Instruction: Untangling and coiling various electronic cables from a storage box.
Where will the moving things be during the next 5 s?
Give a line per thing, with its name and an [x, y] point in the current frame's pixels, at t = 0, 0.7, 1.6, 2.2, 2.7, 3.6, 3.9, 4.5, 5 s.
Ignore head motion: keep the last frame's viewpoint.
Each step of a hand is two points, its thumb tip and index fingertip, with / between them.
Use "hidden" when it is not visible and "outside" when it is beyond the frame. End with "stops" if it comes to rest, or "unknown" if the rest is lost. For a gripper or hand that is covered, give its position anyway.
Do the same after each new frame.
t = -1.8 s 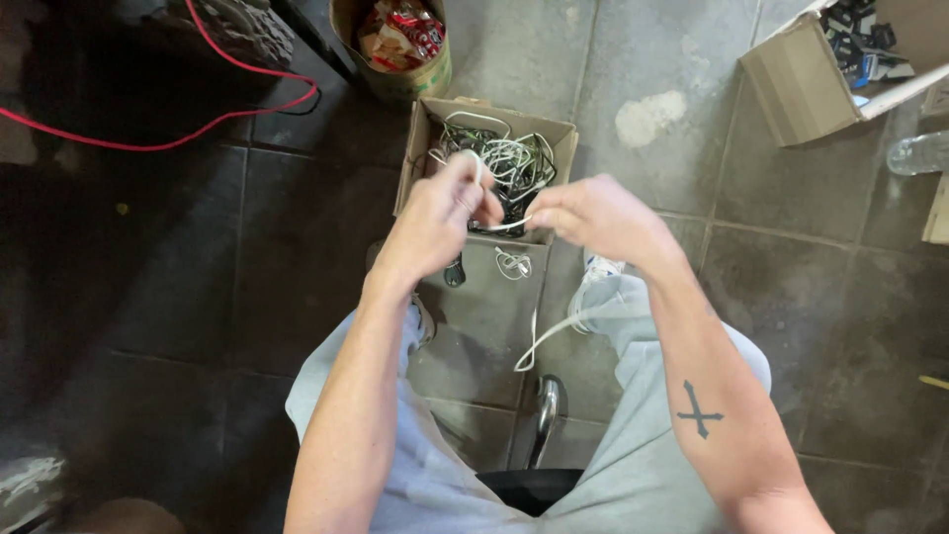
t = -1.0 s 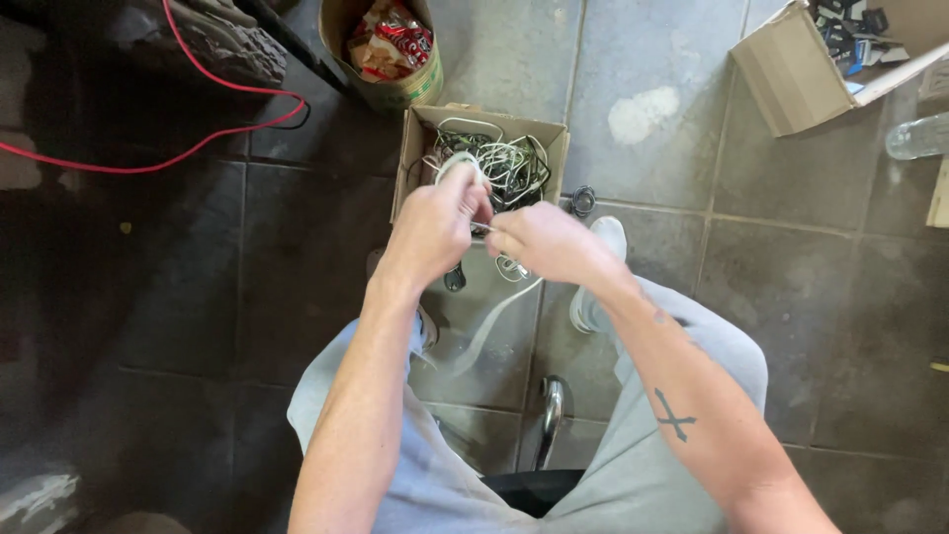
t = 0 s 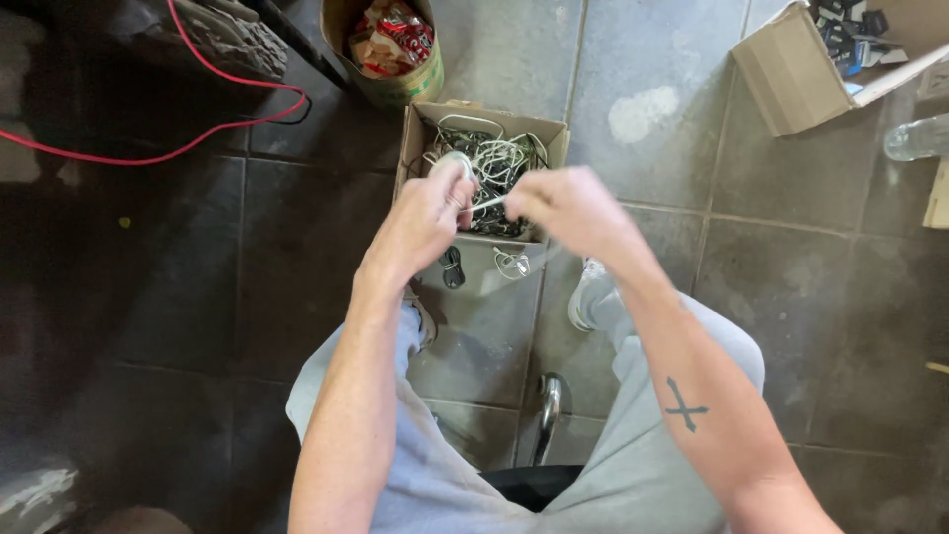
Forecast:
white cable: [461, 175] [467, 168] [479, 173] [488, 175] [479, 189] [496, 195] [500, 185] [491, 179] [506, 209]
left hand: [474, 180]/[474, 198] [494, 182]/[484, 198] [441, 158]/[458, 190] [459, 149]/[478, 172] [470, 146]/[488, 182] [496, 169]/[485, 186] [500, 183]/[478, 187] [479, 182]/[478, 180] [500, 202]/[505, 194]
right hand: [507, 204]/[508, 216] [501, 247]/[500, 262] [517, 204]/[512, 204] [508, 197]/[515, 204] [509, 195]/[511, 194] [493, 204]/[495, 186] [503, 189]/[510, 162] [532, 189]/[506, 150] [521, 191]/[511, 165]

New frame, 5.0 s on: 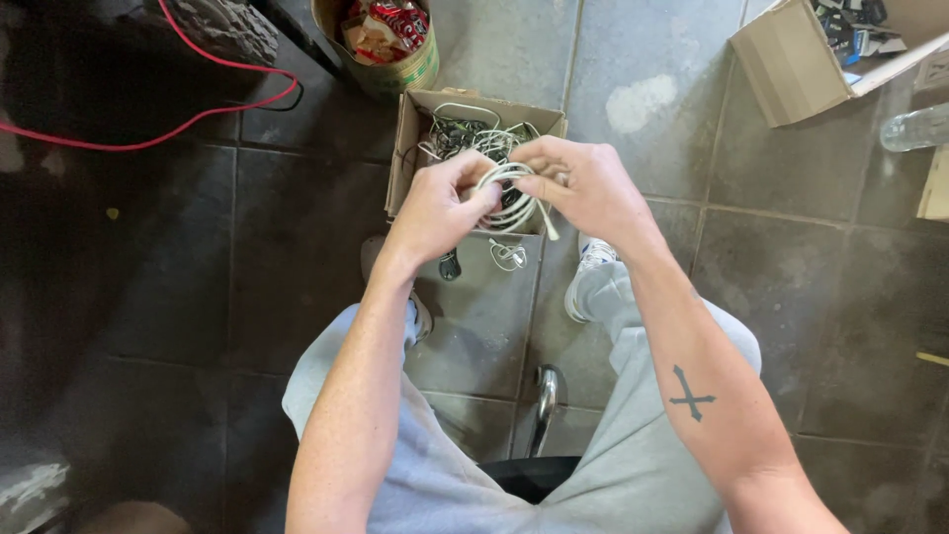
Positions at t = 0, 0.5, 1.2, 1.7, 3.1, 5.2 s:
white cable: [507, 199] [555, 217] [604, 228] [607, 213] [555, 271] [484, 308]
left hand: [500, 192]/[505, 184] [541, 209]/[542, 208] [573, 223]/[571, 201] [530, 184]/[525, 181] [544, 297]/[537, 276] [208, 204]/[261, 207]
right hand: [521, 182]/[511, 155] [589, 171]/[585, 145] [623, 164]/[616, 144] [603, 166]/[595, 150] [720, 190]/[709, 181] [585, 162]/[576, 181]

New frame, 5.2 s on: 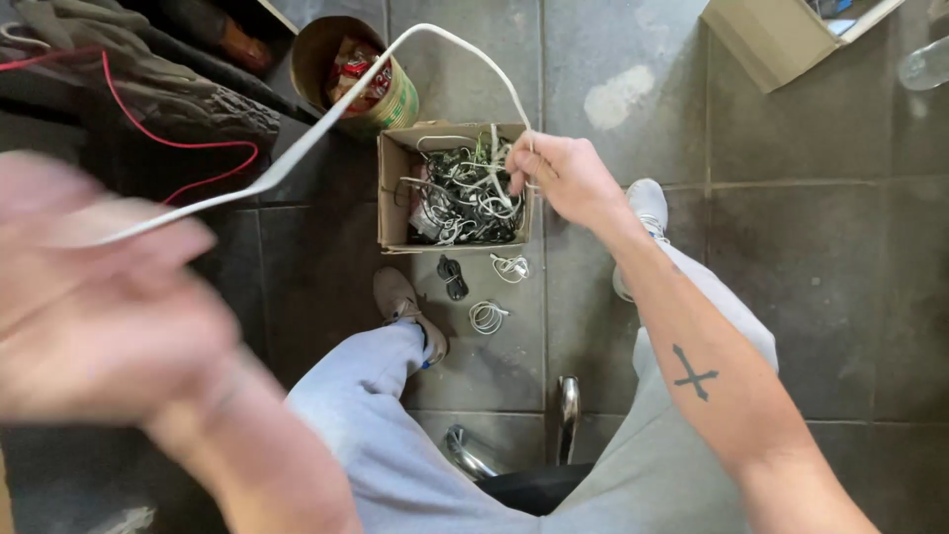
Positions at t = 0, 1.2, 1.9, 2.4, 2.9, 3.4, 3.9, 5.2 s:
white USB cable: [356, 92] [498, 249] [451, 208] [506, 266] [454, 199] [473, 257] [494, 194] [418, 196]
left hand: [88, 235]/[157, 235] [430, 211]/[460, 217] [401, 192]/[405, 188] [514, 326]/[492, 279] [401, 175]/[448, 181] [502, 215]/[475, 217] [490, 225]/[498, 253] [374, 170]/[409, 163]
right hand: [519, 157]/[513, 176] [539, 254]/[529, 256] [492, 233]/[482, 269] [534, 217]/[524, 220] [520, 220]/[503, 216] [486, 304]/[487, 315] [560, 178]/[554, 194] [522, 216]/[521, 228]

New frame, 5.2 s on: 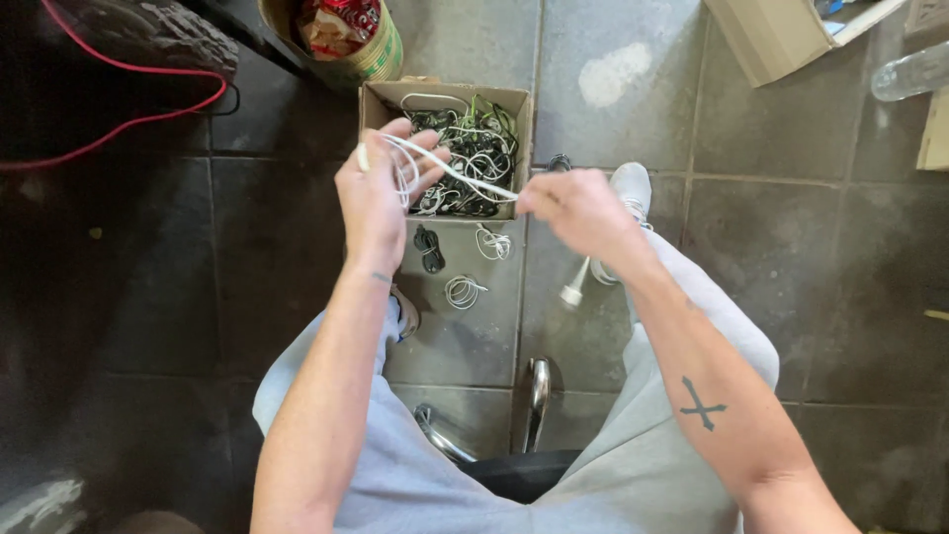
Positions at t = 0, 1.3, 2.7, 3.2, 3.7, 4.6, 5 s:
white USB cable: [415, 166] [421, 167] [450, 183] [449, 192] [476, 182] [494, 196] [493, 211]
left hand: [369, 133]/[407, 128] [412, 143]/[457, 143] [466, 156]/[480, 161] [409, 134]/[464, 160] [483, 171]/[471, 160] [527, 228]/[511, 183] [511, 235]/[506, 228]
right hand: [524, 198]/[520, 210] [463, 237]/[450, 256] [473, 238]/[466, 227] [453, 249]/[468, 245] [487, 221]/[488, 230] [526, 160]/[515, 141] [503, 227]/[491, 174]

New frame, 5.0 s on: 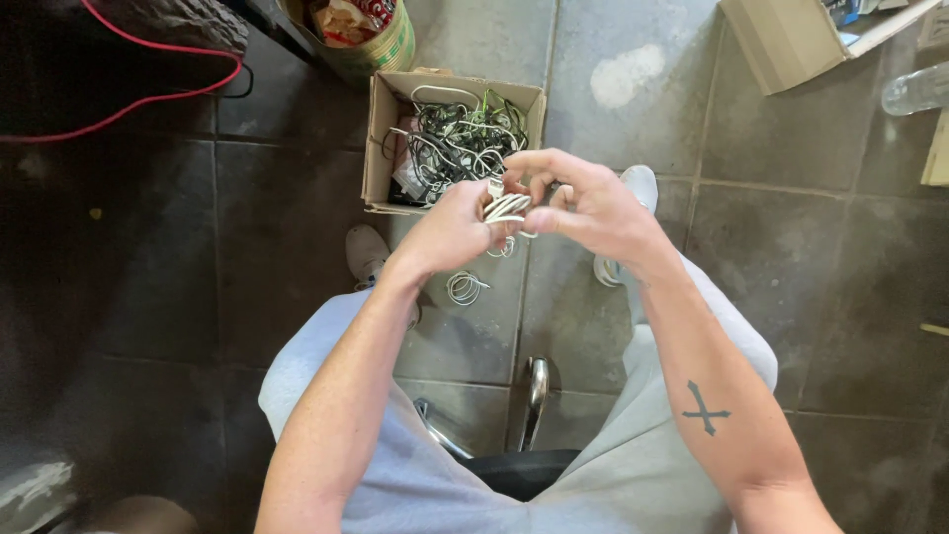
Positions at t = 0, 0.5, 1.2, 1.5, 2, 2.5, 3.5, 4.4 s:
white USB cable: [506, 206] [509, 224] [508, 228] [509, 237] [513, 208] [504, 228] [497, 238] [506, 228]
left hand: [522, 232]/[517, 224] [510, 251]/[517, 195] [511, 245]/[507, 183] [516, 248]/[523, 185] [508, 214]/[504, 216] [501, 232]/[498, 221] [482, 216]/[490, 217] [485, 192]/[490, 185]
right hand: [517, 223]/[506, 169] [519, 216]/[498, 170] [518, 209]/[504, 168] [502, 207]/[499, 213] [536, 181]/[525, 175] [506, 221]/[511, 209] [495, 236]/[503, 221] [506, 214]/[505, 206]

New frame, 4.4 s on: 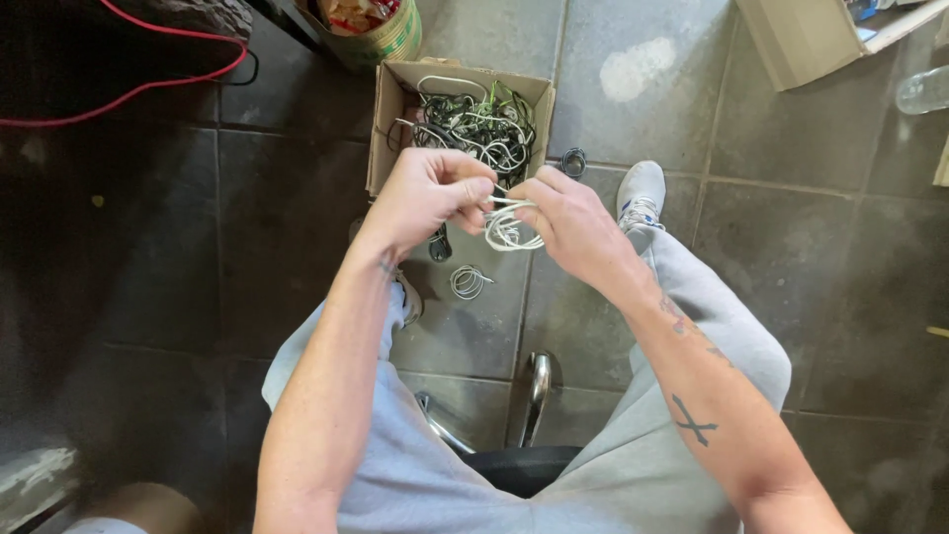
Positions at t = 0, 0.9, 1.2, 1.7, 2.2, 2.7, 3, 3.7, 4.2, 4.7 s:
white USB cable: [513, 224] [535, 209] [538, 201] [532, 199] [529, 210] [526, 204] [515, 200] [508, 198] [525, 193] [524, 194]
left hand: [493, 187]/[498, 180] [538, 205]/[526, 208] [546, 194]/[530, 202] [527, 205]/[515, 204] [533, 208]/[508, 206] [498, 201]/[508, 190] [507, 192]/[509, 186] [505, 183]/[522, 177] [514, 161]/[515, 185] [534, 173]/[525, 191]
right hand: [514, 210]/[513, 201] [541, 193]/[530, 185] [555, 185]/[540, 171] [542, 194]/[543, 180] [537, 209]/[520, 173] [543, 201]/[529, 185] [538, 206]/[536, 196] [534, 197]/[521, 171] [539, 198]/[544, 166] [523, 194]/[552, 169]

